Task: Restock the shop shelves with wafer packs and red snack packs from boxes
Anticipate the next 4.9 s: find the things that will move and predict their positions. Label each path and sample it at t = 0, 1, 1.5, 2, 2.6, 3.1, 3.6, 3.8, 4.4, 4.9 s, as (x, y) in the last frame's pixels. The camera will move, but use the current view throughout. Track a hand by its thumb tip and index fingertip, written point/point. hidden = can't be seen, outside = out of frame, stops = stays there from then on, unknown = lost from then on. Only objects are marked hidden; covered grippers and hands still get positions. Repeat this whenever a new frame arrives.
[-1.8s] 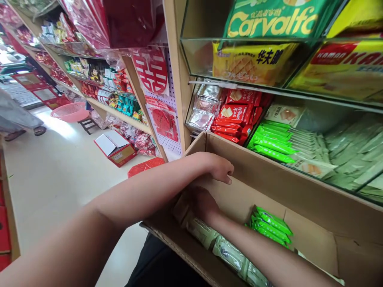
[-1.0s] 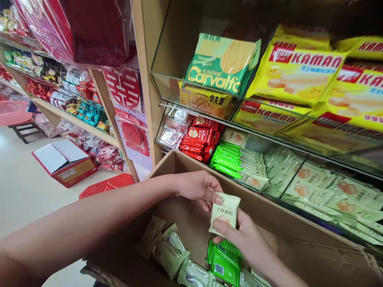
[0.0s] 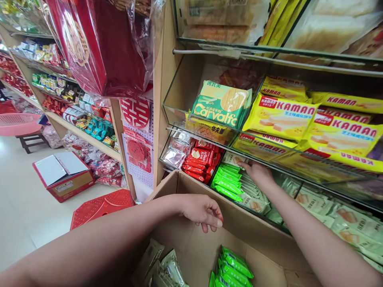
bright green wafer pack: hidden hidden hidden (232, 258) (237, 260) (244, 250) (251, 232) (259, 222) (234, 162) (234, 162)
bright green wafer pack: hidden hidden hidden hidden (231, 266) (230, 263) (238, 244) (241, 251) (234, 253) (240, 243)
pale cream snack packet with barcode: hidden (175, 286) (195, 270) outside stops
left hand: (225, 228)/(222, 226) (203, 239)/(206, 228) (206, 258)/(212, 242) (193, 268)/(199, 263) (207, 251)/(213, 237) (234, 267)/(237, 248) (244, 244)/(234, 226) (244, 247)/(239, 228) (242, 254)/(236, 241) (244, 245)/(233, 233)
right hand: (237, 160)/(240, 160) (206, 284)/(205, 279) (203, 271)/(203, 270) (223, 264)/(220, 256) (243, 276)/(231, 260) (239, 257)/(229, 246) (245, 255)/(239, 229) (268, 232)/(257, 220) (235, 160)/(239, 160) (235, 162)/(240, 159)

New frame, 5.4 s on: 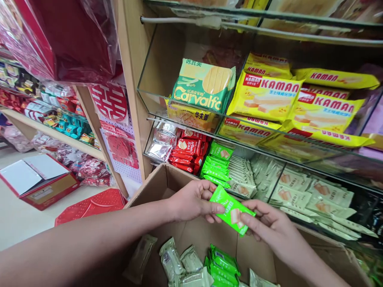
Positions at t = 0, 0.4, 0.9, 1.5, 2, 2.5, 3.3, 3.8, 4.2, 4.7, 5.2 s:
bright green wafer pack: (232, 210) (231, 155) (221, 153) (222, 155) (222, 155) (222, 155) (222, 155) hidden hidden hidden hidden
bright green wafer pack: hidden hidden hidden (225, 263) (227, 247) (235, 233) (250, 171) (219, 157) (221, 161) stops
bright green wafer pack: hidden hidden hidden hidden hidden hidden hidden hidden (222, 266) (221, 269) (225, 253)
left hand: (234, 213)/(222, 200) (230, 217)/(221, 215) (224, 222)/(222, 221) (221, 231)/(224, 232) (221, 252)/(224, 224) (237, 221)/(223, 214) (232, 224)/(221, 227) (219, 236)/(217, 235) (209, 236)/(211, 237) (208, 244)/(213, 241) (218, 253)/(223, 229)
right hand: (243, 217)/(238, 211) (237, 157)/(238, 155) (224, 154)/(228, 150) (230, 284)/(219, 249) (228, 250)/(226, 255) (246, 237)/(243, 238) (258, 175)/(256, 173) (224, 159)/(230, 159) (253, 194)/(254, 202) (231, 260)/(221, 265) (228, 259)/(224, 261)

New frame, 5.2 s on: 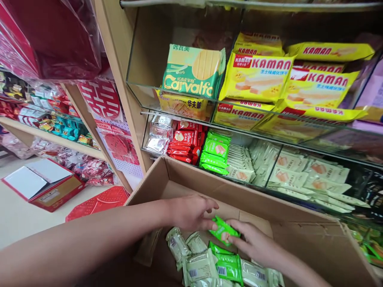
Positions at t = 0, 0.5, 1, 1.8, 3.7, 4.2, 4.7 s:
bright green wafer pack: (224, 230) (232, 207) (226, 211) (216, 150) stops
left hand: (217, 231)/(221, 211) (234, 207)/(227, 207) (228, 201)/(216, 194) (221, 224)/(218, 219) (196, 227)/(201, 212) (193, 234)/(198, 217) (202, 233)/(208, 212)
right hand: (227, 236)/(224, 238) (242, 215)/(241, 215) (240, 216)/(238, 218) (225, 149)/(228, 146) (228, 273)/(217, 249) unknown

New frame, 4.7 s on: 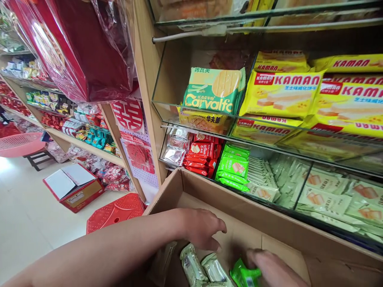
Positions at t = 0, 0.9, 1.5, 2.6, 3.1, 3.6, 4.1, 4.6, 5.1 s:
bright green wafer pack: hidden (257, 225) (251, 209) (237, 167) stops
bright green wafer pack: hidden (256, 279) (256, 279) (256, 279) (256, 279) (256, 279) (242, 274) (256, 246) (267, 237)
left hand: (223, 257)/(228, 233) (253, 213)/(251, 232) (255, 220)/(244, 190) (236, 205)/(235, 181) (235, 206)/(236, 179) (226, 206)/(231, 176) (226, 206)/(231, 178) (248, 233)/(256, 209) (261, 227)/(258, 219)

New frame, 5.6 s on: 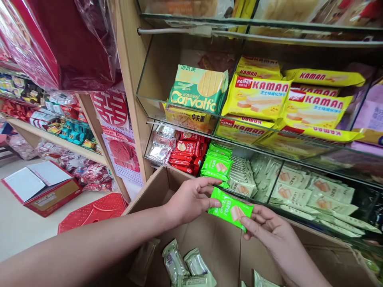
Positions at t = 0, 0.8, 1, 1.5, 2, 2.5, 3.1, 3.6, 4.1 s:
bright green wafer pack: (232, 210) (232, 154) (224, 152) (219, 150) (240, 189) (213, 252) (214, 250) stops
pale cream snack packet with barcode: outside outside outside outside outside outside (207, 256) (235, 220) (234, 218)
left hand: (226, 207)/(223, 185) (213, 198)/(218, 174) (216, 199)/(217, 173) (215, 199)/(217, 173) (212, 201)/(217, 174) (208, 202)/(217, 180) (215, 202)/(223, 189) (233, 210)/(228, 211) (233, 218)/(225, 213)
right hand: (240, 217)/(236, 210) (234, 161)/(241, 156) (230, 157)/(235, 154) (223, 154)/(226, 148) (247, 192)/(244, 185) (219, 251)/(221, 241) (214, 268)/(214, 263) (240, 222)/(233, 212) (242, 222)/(239, 210)

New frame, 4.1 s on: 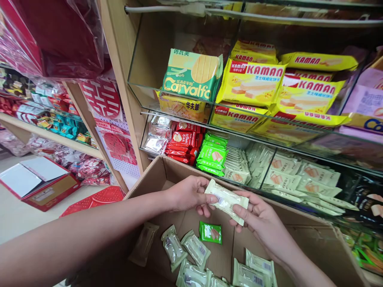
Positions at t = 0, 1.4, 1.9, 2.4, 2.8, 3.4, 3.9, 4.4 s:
pale cream snack packet with barcode: (226, 201) (241, 147) hidden hidden hidden hidden hidden hidden
left hand: (226, 201)/(218, 198) (208, 184)/(213, 180) (205, 185)/(212, 181) (207, 184)/(212, 182) (207, 183)/(212, 181) (205, 184)/(211, 182) (206, 192)/(211, 191) (201, 206)/(207, 205)
right hand: (234, 205)/(233, 195) (244, 150)/(245, 144) unknown

